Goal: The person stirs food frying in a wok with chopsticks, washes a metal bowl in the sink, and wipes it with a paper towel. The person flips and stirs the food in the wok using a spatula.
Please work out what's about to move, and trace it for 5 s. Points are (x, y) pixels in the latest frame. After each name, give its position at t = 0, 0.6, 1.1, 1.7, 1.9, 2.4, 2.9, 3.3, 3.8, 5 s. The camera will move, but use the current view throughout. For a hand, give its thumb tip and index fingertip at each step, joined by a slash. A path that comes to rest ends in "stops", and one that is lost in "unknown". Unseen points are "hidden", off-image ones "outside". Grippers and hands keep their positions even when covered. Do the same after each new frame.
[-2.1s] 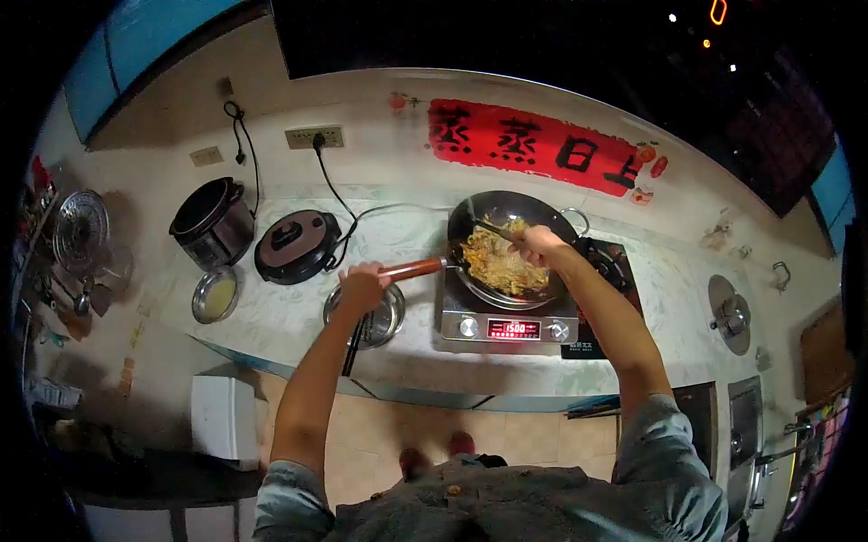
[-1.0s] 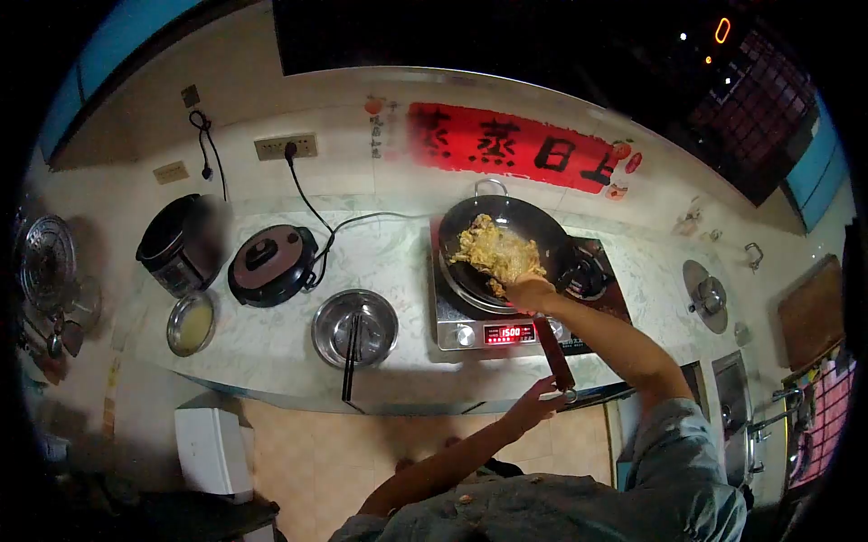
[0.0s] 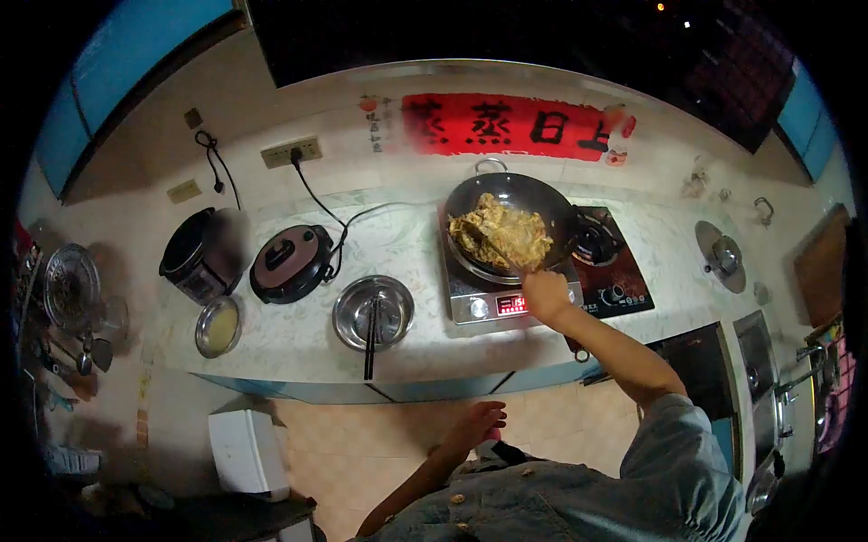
metal spatula: (505, 260) (519, 249) (521, 245) (506, 246) (519, 233) (547, 241) (517, 233) (534, 208) (527, 194) (544, 192)
left hand: (498, 412)/(504, 407) (497, 410)/(503, 408) (495, 409)/(501, 407) (497, 406)/(504, 405) (514, 396)/(522, 398) (568, 331)/(577, 343) (516, 339)/(514, 346) (477, 329)/(476, 341) (466, 358)/(469, 364) (459, 395)/(466, 394)
right hand: (531, 289)/(534, 288) (567, 273)/(568, 270) (564, 267)/(564, 262) (547, 264)/(548, 262) (557, 257)/(553, 246) (576, 265)/(576, 253) (551, 264)/(547, 253) (565, 229)/(553, 214) (542, 201)/(541, 198) (573, 204)/(562, 195)

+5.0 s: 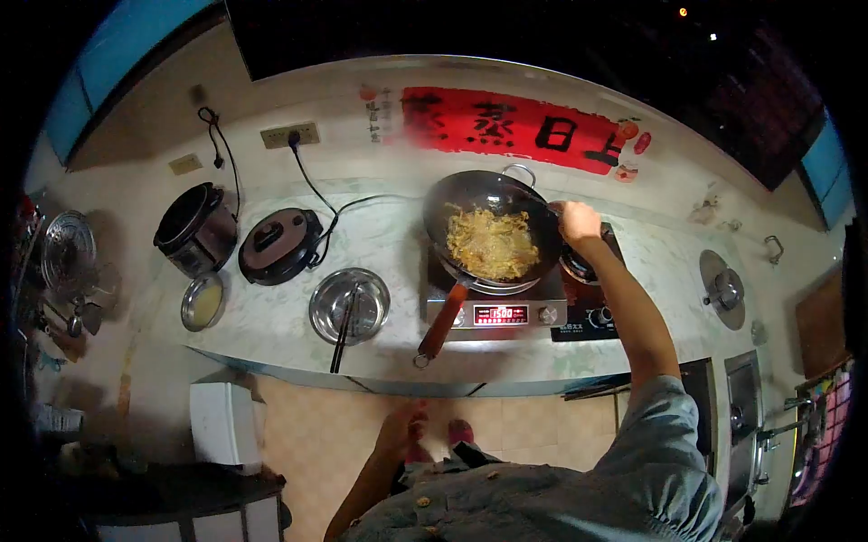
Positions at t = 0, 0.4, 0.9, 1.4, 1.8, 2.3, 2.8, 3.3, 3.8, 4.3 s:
metal spatula: (536, 203) (536, 216) (557, 208) (538, 222) (542, 214) (528, 243) (539, 226) (537, 241) (523, 227) (541, 236)
left hand: (416, 404)/(424, 403) (422, 404)/(431, 406) (423, 402)/(432, 404) (426, 404)/(433, 404) (425, 404)/(434, 405) (427, 404)/(435, 407) (419, 406)/(429, 408) (426, 407)/(434, 407) (413, 358)/(424, 363) (419, 354)/(428, 361)
right hand: (566, 220)/(556, 209) (567, 236)/(559, 226) (586, 226)/(583, 218) (568, 243)/(565, 232) (577, 238)/(576, 224) (566, 262)/(563, 248) (564, 249)/(560, 236) (579, 263)/(567, 252) (559, 252)/(548, 240) (580, 256)/(570, 248)

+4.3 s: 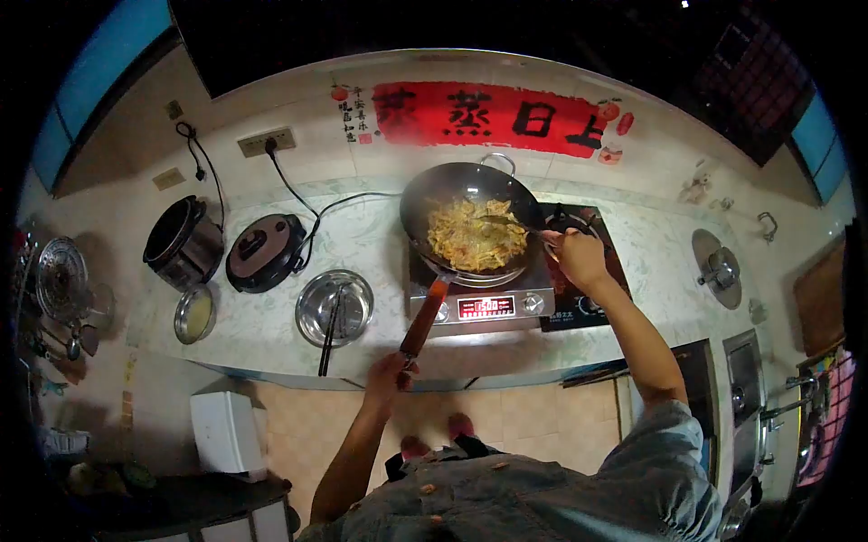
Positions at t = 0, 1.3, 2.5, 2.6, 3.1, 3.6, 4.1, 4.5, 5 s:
metal spatula: (518, 226) (480, 217) (479, 216) (484, 218) (487, 213) (467, 223) (468, 225) (479, 212) (484, 225)
right hand: (560, 244)/(549, 236) (507, 242)/(498, 228) (514, 243)/(506, 227) (512, 240)/(510, 225) (509, 233)/(512, 223) (506, 249)/(499, 234) (510, 252)/(493, 236) (513, 238)/(500, 224) (531, 258)/(517, 242)

